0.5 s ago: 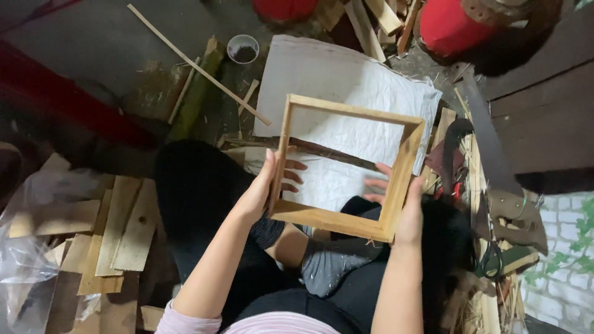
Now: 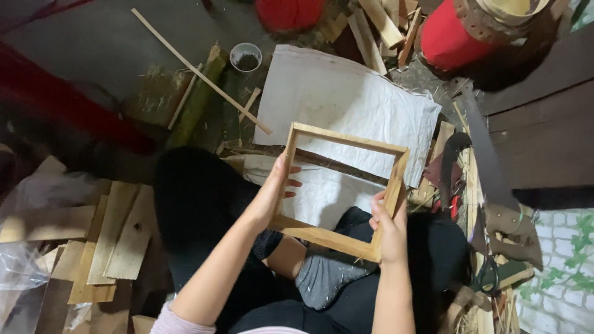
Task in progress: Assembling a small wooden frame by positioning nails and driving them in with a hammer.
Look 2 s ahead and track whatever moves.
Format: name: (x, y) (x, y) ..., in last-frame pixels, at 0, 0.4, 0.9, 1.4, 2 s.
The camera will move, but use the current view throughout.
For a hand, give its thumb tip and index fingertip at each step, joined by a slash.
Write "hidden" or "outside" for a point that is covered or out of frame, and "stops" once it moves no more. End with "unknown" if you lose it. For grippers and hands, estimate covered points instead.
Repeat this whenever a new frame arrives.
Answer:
square wooden frame: (338, 190) (342, 182) (385, 110) (375, 115) (376, 117)
left hand: (278, 156)/(289, 148) (284, 151)/(291, 136) (232, 176)/(209, 152) (237, 202)/(212, 170) (234, 205)/(214, 176)
right hand: (375, 201)/(395, 181) (383, 195)/(402, 170) (412, 132)/(423, 130) (373, 164)/(386, 157) (378, 161)/(388, 165)

